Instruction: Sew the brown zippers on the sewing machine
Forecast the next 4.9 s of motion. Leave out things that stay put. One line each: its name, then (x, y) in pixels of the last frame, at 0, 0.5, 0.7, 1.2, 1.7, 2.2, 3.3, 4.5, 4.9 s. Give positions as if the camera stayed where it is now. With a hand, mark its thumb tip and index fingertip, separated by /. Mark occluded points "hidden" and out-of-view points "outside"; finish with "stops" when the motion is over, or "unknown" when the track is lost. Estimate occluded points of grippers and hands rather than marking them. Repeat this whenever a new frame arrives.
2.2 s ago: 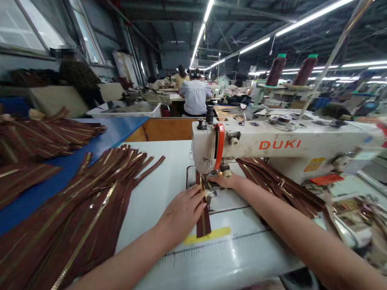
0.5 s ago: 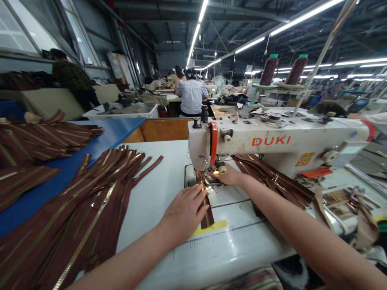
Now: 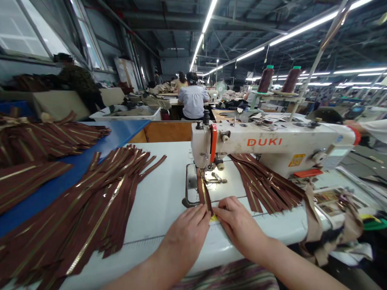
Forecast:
brown zipper with gold teeth: (204, 193) (205, 195) (204, 194) (203, 190) (204, 191) (204, 192) (203, 193) (201, 182) (201, 178)
left hand: (204, 224)/(212, 215) (206, 225)/(214, 220) (207, 225)/(215, 219) (205, 221)/(214, 212) (206, 222)/(216, 215) (204, 222)/(215, 216) (204, 227)/(215, 215) (204, 204)/(211, 196) (205, 200)/(207, 189)
right hand: (218, 216)/(210, 216) (217, 219)/(211, 222) (217, 220)/(210, 222) (216, 224)/(212, 224) (221, 222)/(212, 222) (220, 224)/(211, 223) (208, 200)/(208, 202) (207, 188)/(208, 193) (207, 188)/(208, 192)

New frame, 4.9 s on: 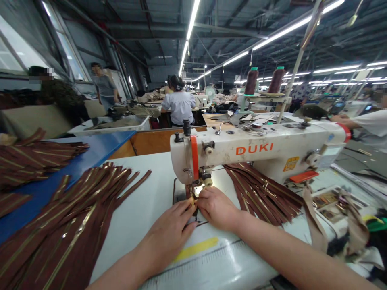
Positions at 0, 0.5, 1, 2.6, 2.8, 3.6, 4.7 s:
brown zipper with gold teeth: hidden hidden hidden (175, 283) outside (111, 279) (108, 274)
left hand: (195, 222)/(197, 208) (192, 211)/(195, 201) (190, 206)/(194, 202) outside/(178, 244) outside (181, 231)/(189, 233) (183, 223)/(189, 227)

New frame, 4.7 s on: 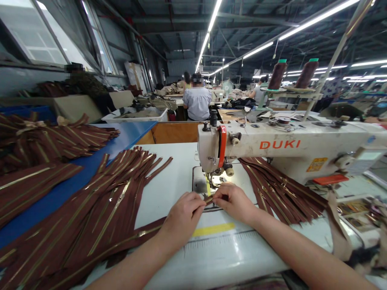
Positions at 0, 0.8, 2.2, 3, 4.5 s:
brown zipper with gold teeth: (144, 234) (144, 236) (199, 263) (199, 259) (212, 242)
left hand: (202, 205)/(207, 209) (201, 208)/(209, 209) (209, 216)/(216, 213) (211, 220)/(217, 211) (211, 197)/(216, 194)

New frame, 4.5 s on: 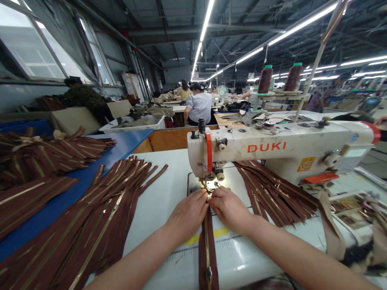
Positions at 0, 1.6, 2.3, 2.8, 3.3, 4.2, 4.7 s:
brown zipper with gold teeth: (207, 250) hidden hidden (209, 268) (212, 248) (213, 238) (213, 238)
left hand: (206, 203)/(211, 200) (212, 226)/(209, 227) unknown

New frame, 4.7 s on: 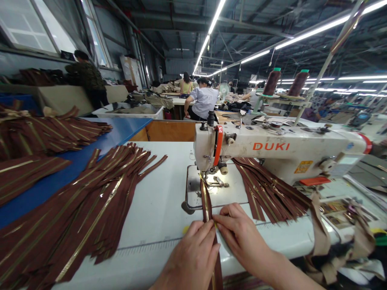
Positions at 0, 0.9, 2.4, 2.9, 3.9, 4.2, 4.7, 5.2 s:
brown zipper with gold teeth: (212, 228) (210, 243) (216, 257) (215, 253) (209, 232) (207, 230) (205, 227) (196, 233)
left hand: (215, 242)/(222, 231) (204, 222)/(214, 221) (209, 224)/(216, 223) (209, 223)/(216, 219) (205, 204)/(211, 200) (203, 198)/(209, 193) (205, 197)/(209, 193) (202, 219)/(204, 204)
right hand: (219, 226)/(208, 223) (215, 232)/(211, 230) (221, 229)/(215, 227) (222, 229)/(215, 228) (216, 206)/(212, 207) (212, 198)/(209, 197) (212, 194)/(208, 193) (213, 194)/(209, 195)

